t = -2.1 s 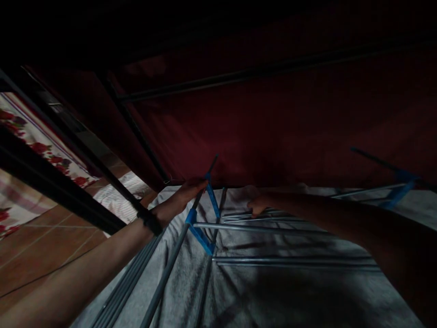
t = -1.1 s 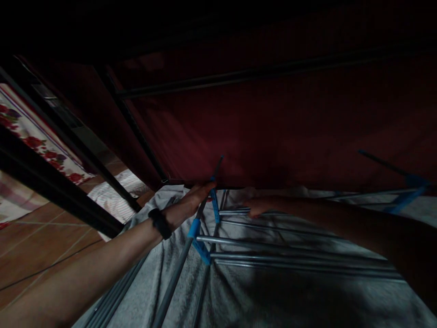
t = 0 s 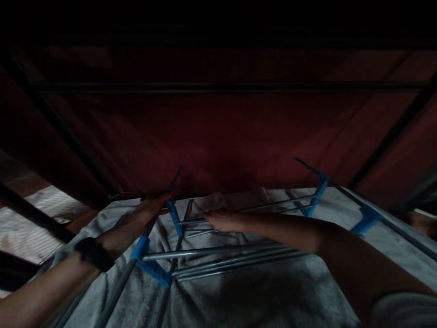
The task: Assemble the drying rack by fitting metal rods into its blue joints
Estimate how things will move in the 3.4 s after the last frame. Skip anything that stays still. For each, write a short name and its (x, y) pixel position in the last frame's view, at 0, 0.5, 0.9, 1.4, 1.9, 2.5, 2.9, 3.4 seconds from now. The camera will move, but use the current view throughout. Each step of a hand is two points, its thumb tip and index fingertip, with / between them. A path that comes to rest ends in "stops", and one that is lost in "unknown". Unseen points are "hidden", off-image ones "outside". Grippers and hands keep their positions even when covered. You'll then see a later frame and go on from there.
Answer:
drying rack frame with blue joints: (246, 248) (247, 246) (248, 245) (242, 246) (252, 247) (252, 246) (252, 246) (254, 243)
thin metal rod: (249, 210) (255, 208) (254, 208) (248, 203) (256, 203) stops
right hand: (212, 225)/(204, 221) (207, 221)/(207, 223) (206, 219)/(207, 220) (204, 214)/(207, 216) stops

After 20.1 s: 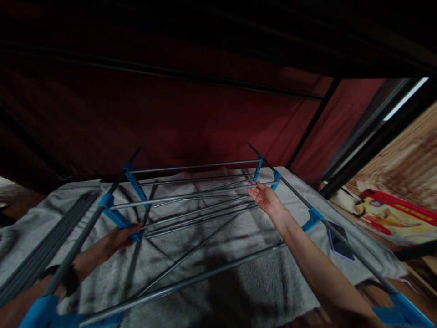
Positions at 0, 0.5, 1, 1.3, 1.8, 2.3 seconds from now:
drying rack frame with blue joints: (205, 194) (213, 194) (213, 194) (213, 194) (224, 189) (222, 188)
right hand: (256, 184)/(256, 183) (256, 194)/(258, 186) (257, 187)/(258, 185) (256, 187)/(257, 186) (281, 191)/(281, 186) unknown

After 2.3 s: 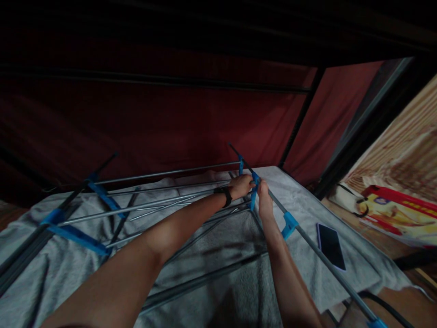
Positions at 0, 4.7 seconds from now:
drying rack frame with blue joints: (181, 199) (197, 201)
thin metal rod: (188, 219) (199, 217)
left hand: (255, 185)/(252, 187) (118, 263)/(118, 259)

